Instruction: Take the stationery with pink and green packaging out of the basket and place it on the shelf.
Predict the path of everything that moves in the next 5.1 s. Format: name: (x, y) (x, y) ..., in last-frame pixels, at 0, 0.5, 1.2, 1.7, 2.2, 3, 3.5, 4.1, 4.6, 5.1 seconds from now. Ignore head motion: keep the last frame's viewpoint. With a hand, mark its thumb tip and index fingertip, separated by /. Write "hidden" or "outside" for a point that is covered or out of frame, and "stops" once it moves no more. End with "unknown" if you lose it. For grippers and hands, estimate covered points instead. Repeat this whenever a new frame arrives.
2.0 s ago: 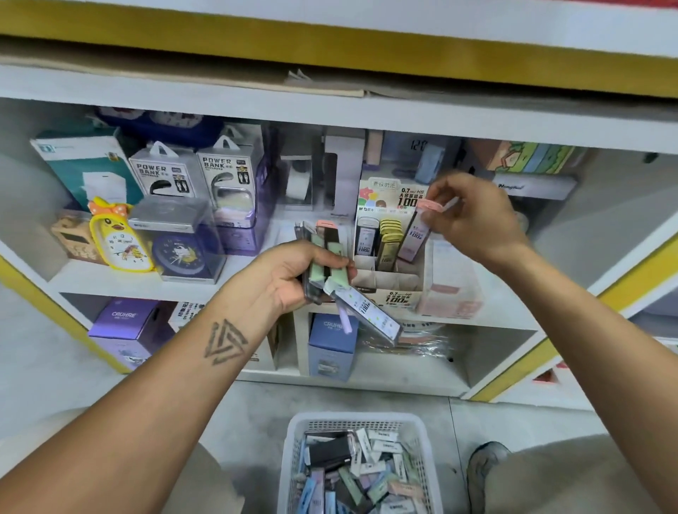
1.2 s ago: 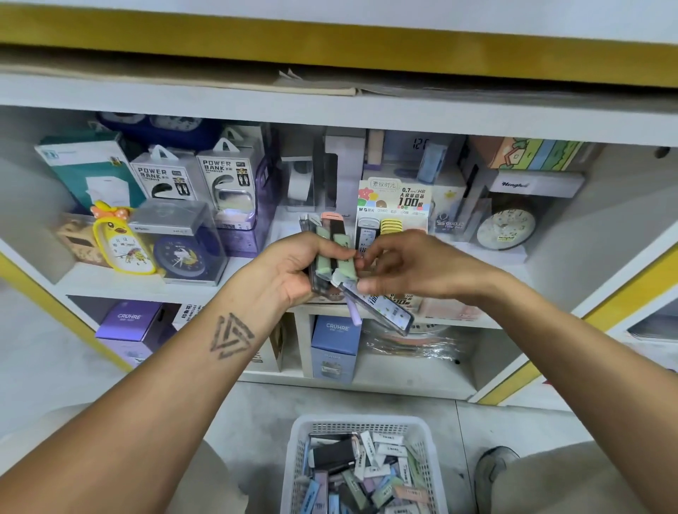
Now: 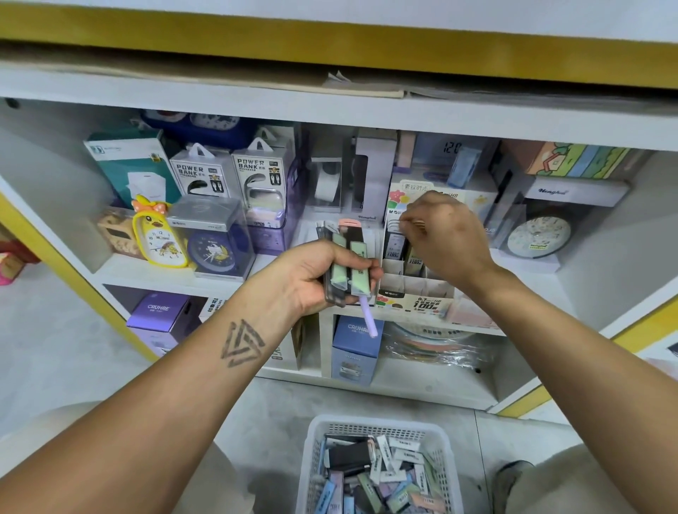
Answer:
pink-capped pencil lead case: (351, 233) (409, 238) (448, 237) (441, 247) hidden hidden (439, 247) stops
small green lead case: (359, 269) (385, 263) (386, 272) (390, 276) (382, 273) (323, 240) (330, 265) (321, 273) (324, 282) (324, 282)
small green lead case: (339, 264) (362, 261) (370, 267) (372, 270) (352, 267) (257, 259) (240, 277) (249, 276) (269, 268) hidden
thin purple pen: (368, 315) (389, 314) (391, 320) (390, 323) (371, 309) (283, 287) (257, 300) (272, 297) (294, 293) (342, 310)
left hand: (368, 275)/(378, 271) (396, 272)/(405, 267) (396, 280)/(401, 277) (399, 284)/(403, 278) (380, 271)/(385, 264) (282, 246)/(279, 252) (271, 255)/(263, 265) (275, 258)/(275, 265) (300, 256)/(295, 257) (361, 258)/(357, 258)
right hand: (404, 218)/(402, 222) (424, 219)/(430, 212) (461, 211)/(456, 210) (441, 221)/(439, 226) (380, 248)/(380, 245) (321, 252)/(320, 252) (341, 250)/(329, 243) (321, 261)/(317, 261) (330, 269)/(324, 280) (331, 278)/(336, 237)

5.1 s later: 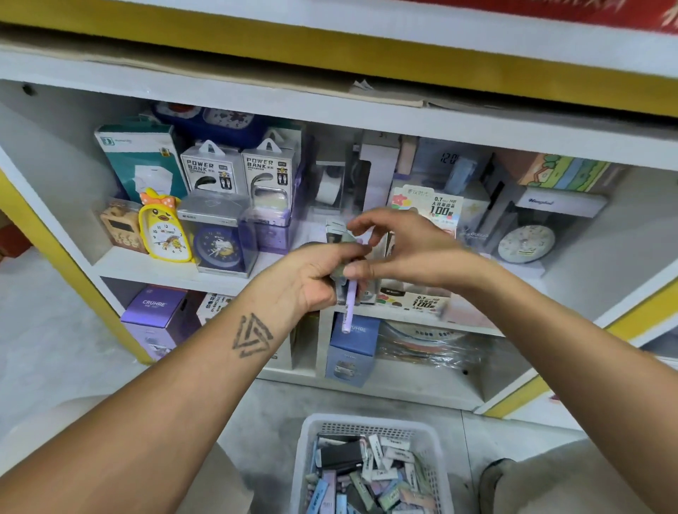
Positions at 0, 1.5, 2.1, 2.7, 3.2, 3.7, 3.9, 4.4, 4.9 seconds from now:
small green lead case: hidden (417, 245) (347, 268) (346, 273) (351, 279) stops
thin purple pen: (350, 304) (367, 277) (291, 261) (293, 268) (323, 269) (389, 274) (440, 246) (389, 245) (444, 239)
white-capped pencil lead case: hidden (350, 254) (277, 249) (278, 251) (304, 251) (373, 254) (366, 253) (333, 225) (367, 239)
white-capped pencil lead case: hidden hidden hidden hidden hidden (359, 247) (346, 240) (313, 221) (349, 230)
left hand: (369, 255)/(366, 254) (366, 248)/(363, 244) (293, 242)/(298, 233) (296, 247)/(301, 242) (325, 248)/(329, 243) (392, 252)/(398, 252) (385, 237)/(384, 241) (335, 219)/(349, 219) (372, 233)/(382, 237)
right hand: (345, 271)/(348, 233) (435, 233)/(432, 228) (357, 252)/(350, 248) (353, 260)/(347, 257) (361, 255)/(350, 250) (416, 226)/(412, 225) (465, 205)/(463, 203) (412, 216)/(416, 210) (475, 188)/(476, 187)

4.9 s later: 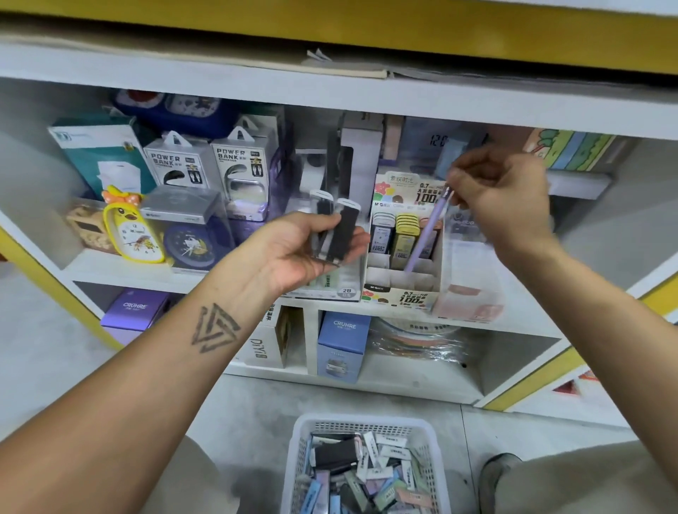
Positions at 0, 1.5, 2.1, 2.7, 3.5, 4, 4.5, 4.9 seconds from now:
white-capped pencil lead case: (342, 232) (406, 254) (404, 271) (394, 219) (380, 236) hidden hidden hidden
white-capped pencil lead case: (322, 224) (373, 243) (377, 246) (320, 232) (349, 246) (377, 229) (384, 231) (386, 230)
small white lead case: hidden hidden (373, 276) (351, 262) (324, 246) (312, 242) (323, 259) (330, 248)
left hand: (347, 226)/(360, 229) (407, 246)/(419, 255) (413, 263)/(418, 256) (329, 224)/(342, 232) (343, 246)/(357, 246) (330, 237)/(340, 234) (329, 249)/(332, 242) (342, 253)/(346, 246)
right hand: (459, 172)/(459, 170) (443, 241)/(459, 257) (406, 211)/(415, 241) (408, 210)/(396, 193) (394, 216)/(384, 213) (404, 212)/(400, 193) (395, 214)/(397, 205) (396, 210)/(402, 207)

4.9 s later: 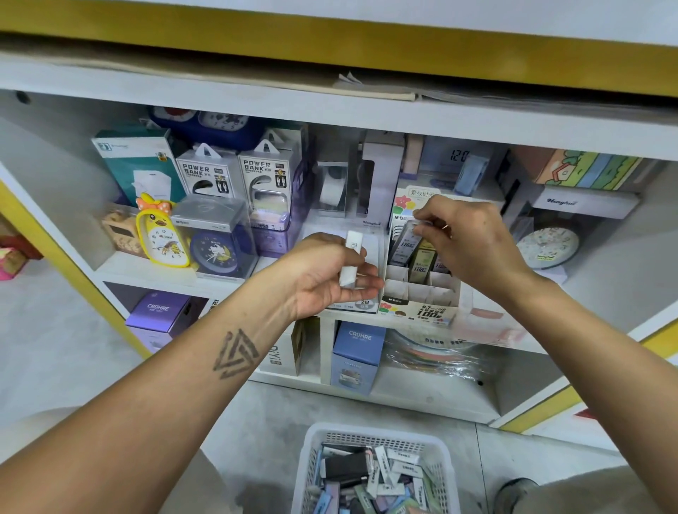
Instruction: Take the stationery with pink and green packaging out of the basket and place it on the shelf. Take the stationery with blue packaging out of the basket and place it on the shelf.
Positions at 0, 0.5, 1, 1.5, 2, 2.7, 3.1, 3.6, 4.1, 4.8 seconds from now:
white-capped pencil lead case: (406, 243) (399, 261) (399, 258) (399, 255) stops
small white lead case: (351, 260) (367, 264) (368, 248) (356, 238) (310, 268) (306, 280) stops
left hand: (363, 265)/(367, 258) (371, 272)/(368, 260) (354, 246)/(349, 233) (303, 238)/(314, 234) (285, 275)/(302, 263) (277, 274)/(295, 263) (350, 427)/(349, 424) outside outside/(342, 490) (354, 501)/(359, 467)
right hand: (418, 225)/(423, 221) (414, 239)/(407, 240) (390, 258)/(390, 247) (361, 235)/(357, 231) (319, 256)/(318, 245) (343, 248)/(317, 237) (398, 425)/(380, 428) outside outside/(395, 485) outside/(407, 491)

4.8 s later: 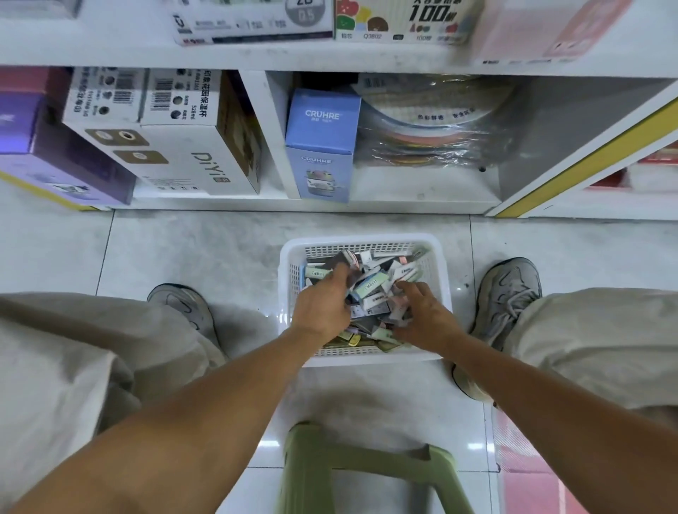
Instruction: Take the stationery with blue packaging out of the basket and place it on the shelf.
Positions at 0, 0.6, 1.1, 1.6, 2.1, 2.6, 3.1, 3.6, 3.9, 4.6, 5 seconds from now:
white-capped pencil lead case: hidden hidden hidden hidden (389, 290) (450, 34) outside outside hidden hidden hidden
white-capped pencil lead case: hidden hidden hidden hidden (376, 282) (398, 14) outside outside outside outside hidden
small blue lead case: hidden hidden hidden (370, 283) (370, 257) outside outside outside outside outside outside
bunch of assorted lead cases: hidden hidden (370, 289) (357, 287) (342, 271) (292, 64) outside outside outside outside outside
left hand: (342, 303)/(345, 273) (365, 330)/(374, 277) (359, 313)/(366, 286) (364, 314)/(369, 289) (367, 300)/(380, 273) (382, 79)/(410, 24) outside outside outside outside outside
right hand: (394, 332)/(397, 286) (404, 322)/(409, 289) (416, 318)/(416, 274) (403, 304)/(388, 279) (411, 268)/(408, 257) outside outside outside outside outside outside

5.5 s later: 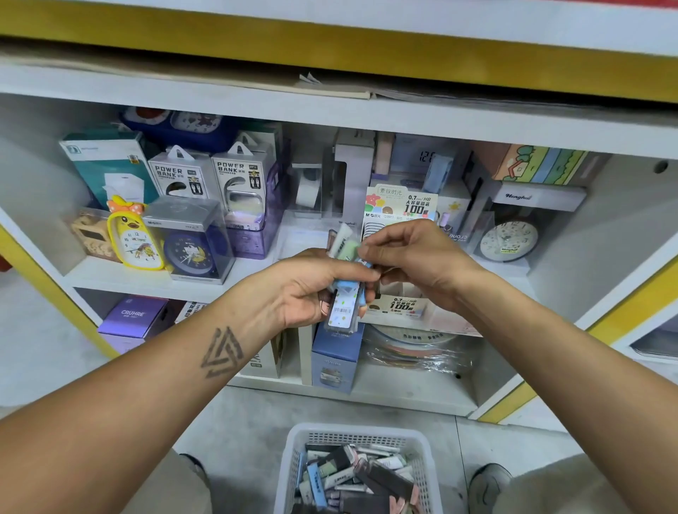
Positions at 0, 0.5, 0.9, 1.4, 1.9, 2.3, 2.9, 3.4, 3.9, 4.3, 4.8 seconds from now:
small green lead case: (320, 281) (320, 281) (320, 281) (320, 281) (320, 281) (320, 281) (320, 281) (320, 281) (320, 281) (318, 269) (316, 252)
small blue lead case: (358, 265) (363, 253) (351, 271) (346, 248) (312, 247) (334, 268) (337, 280) (324, 255) (321, 266) (317, 275) (312, 276)
bunch of assorted lead cases: (343, 295) (323, 277) (314, 270) (266, 264) (232, 269) (254, 278) stops
left hand: (379, 278)/(378, 279) (345, 251)/(347, 265) (332, 241)/(330, 250) (280, 235)/(278, 242) (247, 240)/(247, 248) (270, 250)/(269, 254) stops
right hand: (361, 255)/(362, 255) (379, 246)/(380, 241) (345, 280)/(344, 273) (348, 236)/(348, 239) (324, 234)/(320, 226) (348, 252)/(336, 254) (350, 264)/(336, 262) (334, 246)/(330, 246) (325, 258)/(312, 249) (315, 277)/(321, 266) (316, 232)/(312, 222)

